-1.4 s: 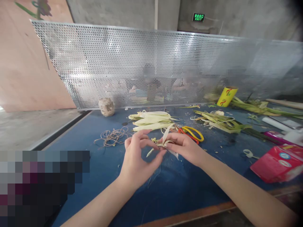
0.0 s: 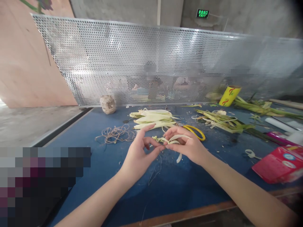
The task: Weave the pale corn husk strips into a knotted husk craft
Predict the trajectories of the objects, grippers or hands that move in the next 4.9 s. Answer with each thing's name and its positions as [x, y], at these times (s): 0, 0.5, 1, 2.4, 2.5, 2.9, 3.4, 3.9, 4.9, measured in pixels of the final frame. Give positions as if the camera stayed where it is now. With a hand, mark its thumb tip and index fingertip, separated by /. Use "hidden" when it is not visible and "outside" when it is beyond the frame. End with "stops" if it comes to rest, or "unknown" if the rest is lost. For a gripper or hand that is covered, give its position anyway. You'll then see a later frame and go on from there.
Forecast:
knotted pale corn husk strips: [166, 143] [164, 139] [164, 146] [161, 145] [162, 144] [158, 144] [165, 145] [166, 146] [177, 153]
left hand: [163, 146]/[154, 127] [161, 142]/[153, 127] [165, 149]/[154, 125] [165, 148]/[149, 121] [164, 147]/[148, 121] [159, 138]/[142, 122] [160, 138]/[149, 123] [160, 139]/[154, 126] [177, 167]/[166, 132]
right hand: [166, 148]/[166, 138] [171, 138]/[169, 137] [168, 147]/[163, 147] [170, 147]/[178, 149] [171, 146]/[177, 148] [166, 153]/[167, 154] [163, 152]/[159, 139] [166, 152]/[165, 145] [173, 157]/[173, 141]

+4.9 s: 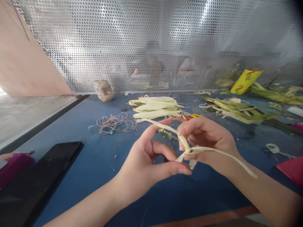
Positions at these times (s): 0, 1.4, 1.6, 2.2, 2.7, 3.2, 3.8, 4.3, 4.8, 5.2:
knotted pale corn husk strips: [189, 151] [203, 103] [185, 117] [168, 135] [169, 132] [165, 134] [166, 134] [168, 135] [163, 133] [159, 132]
left hand: [189, 170]/[173, 122] [185, 158]/[167, 122] [180, 149]/[167, 127] [178, 147]/[161, 120] [175, 137]/[161, 118] [175, 137]/[158, 113] [173, 137]/[155, 112] [175, 138]/[159, 118] [168, 131]/[155, 117] [167, 135]/[154, 120]
right hand: [183, 157]/[186, 135] [198, 108]/[200, 100] [186, 121]/[187, 113] [167, 143]/[166, 131] [168, 141]/[167, 132] [166, 144]/[166, 136] [173, 127]/[165, 124] [171, 128]/[168, 129] [169, 132]/[168, 122] [172, 141]/[165, 135]

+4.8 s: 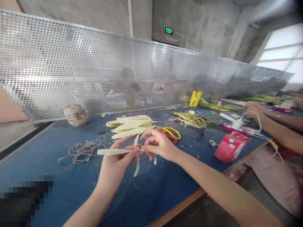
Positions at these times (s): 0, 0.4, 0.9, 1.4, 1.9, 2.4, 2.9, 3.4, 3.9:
left hand: [141, 147]/[132, 137] [141, 150]/[131, 140] [141, 151]/[132, 139] [137, 149]/[129, 135] [138, 149]/[130, 134] [139, 149]/[130, 135] [141, 152]/[129, 134] [143, 152]/[125, 133] [145, 154]/[130, 134]
right hand: [143, 148]/[143, 140] [147, 154]/[140, 151] [143, 159]/[141, 159] [142, 150]/[143, 150] [141, 147]/[143, 148] [142, 149]/[141, 140] [142, 154]/[142, 154] [140, 152]/[143, 143] [141, 153]/[146, 150]

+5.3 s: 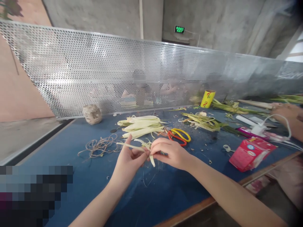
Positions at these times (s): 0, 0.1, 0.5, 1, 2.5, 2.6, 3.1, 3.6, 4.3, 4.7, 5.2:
knotted pale corn husk strips: [149, 151] [148, 151] [148, 152] [150, 152] [158, 161] [157, 161] [154, 157] [154, 157] [156, 159] [154, 160] [151, 158]
left hand: [151, 151]/[140, 136] [150, 152]/[149, 141] [153, 154]/[131, 136] [155, 151]/[137, 136] [159, 156]/[148, 141] [159, 156]/[148, 141] [155, 154]/[147, 142] [153, 153]/[142, 140] [154, 155]/[144, 140] [154, 157]/[144, 140] [149, 154]/[141, 142]
right hand: [153, 157]/[151, 157] [154, 157]/[150, 158] [153, 153]/[147, 155] [152, 155]/[152, 150] [158, 152]/[147, 149] [158, 155]/[147, 149] [155, 156]/[146, 149] [154, 161]/[154, 161] [156, 160]/[153, 155] [155, 163]/[153, 160] [154, 160]/[145, 156]

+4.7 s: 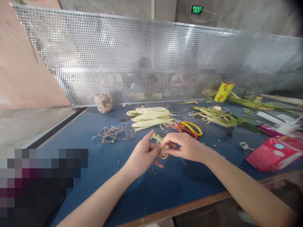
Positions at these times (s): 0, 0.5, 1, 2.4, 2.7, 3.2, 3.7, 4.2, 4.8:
knotted pale corn husk strips: [163, 150] [160, 148] [158, 141] [155, 137] [155, 136] [152, 133] [159, 141] [160, 141] [158, 138]
left hand: [164, 147]/[153, 130] [159, 143]/[150, 132] [159, 143]/[151, 133] [152, 136]/[147, 126] [150, 135]/[147, 126] [144, 131]/[143, 123] [153, 137]/[148, 126] [163, 139]/[152, 126] [160, 137]/[151, 125]
right hand: [164, 153]/[163, 150] [164, 150]/[154, 145] [163, 150]/[156, 146] [163, 135]/[161, 141] [159, 148]/[162, 152] [167, 143]/[173, 148] [163, 138]/[159, 139] [164, 139]/[165, 143] [165, 134]/[162, 136]

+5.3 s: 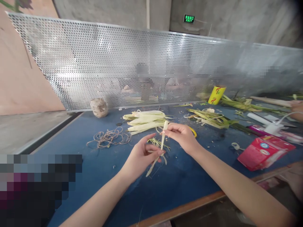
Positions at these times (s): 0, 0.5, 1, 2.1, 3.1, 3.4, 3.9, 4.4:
knotted pale corn husk strips: [162, 142] [155, 142] [152, 143] [158, 144] [160, 140] [160, 139] [159, 142] [158, 139]
left hand: [165, 150]/[156, 134] [157, 142]/[150, 129] [157, 142]/[145, 128] [154, 147]/[144, 122] [149, 137]/[139, 124] [152, 137]/[142, 127] [159, 148]/[148, 128] [159, 151]/[145, 128]
right hand: [163, 132]/[164, 136] [158, 147]/[155, 143] [160, 145]/[161, 146] [154, 147]/[153, 146] [159, 142]/[162, 142] [158, 144]/[161, 142] [156, 144]/[160, 143] [155, 140]/[160, 141]

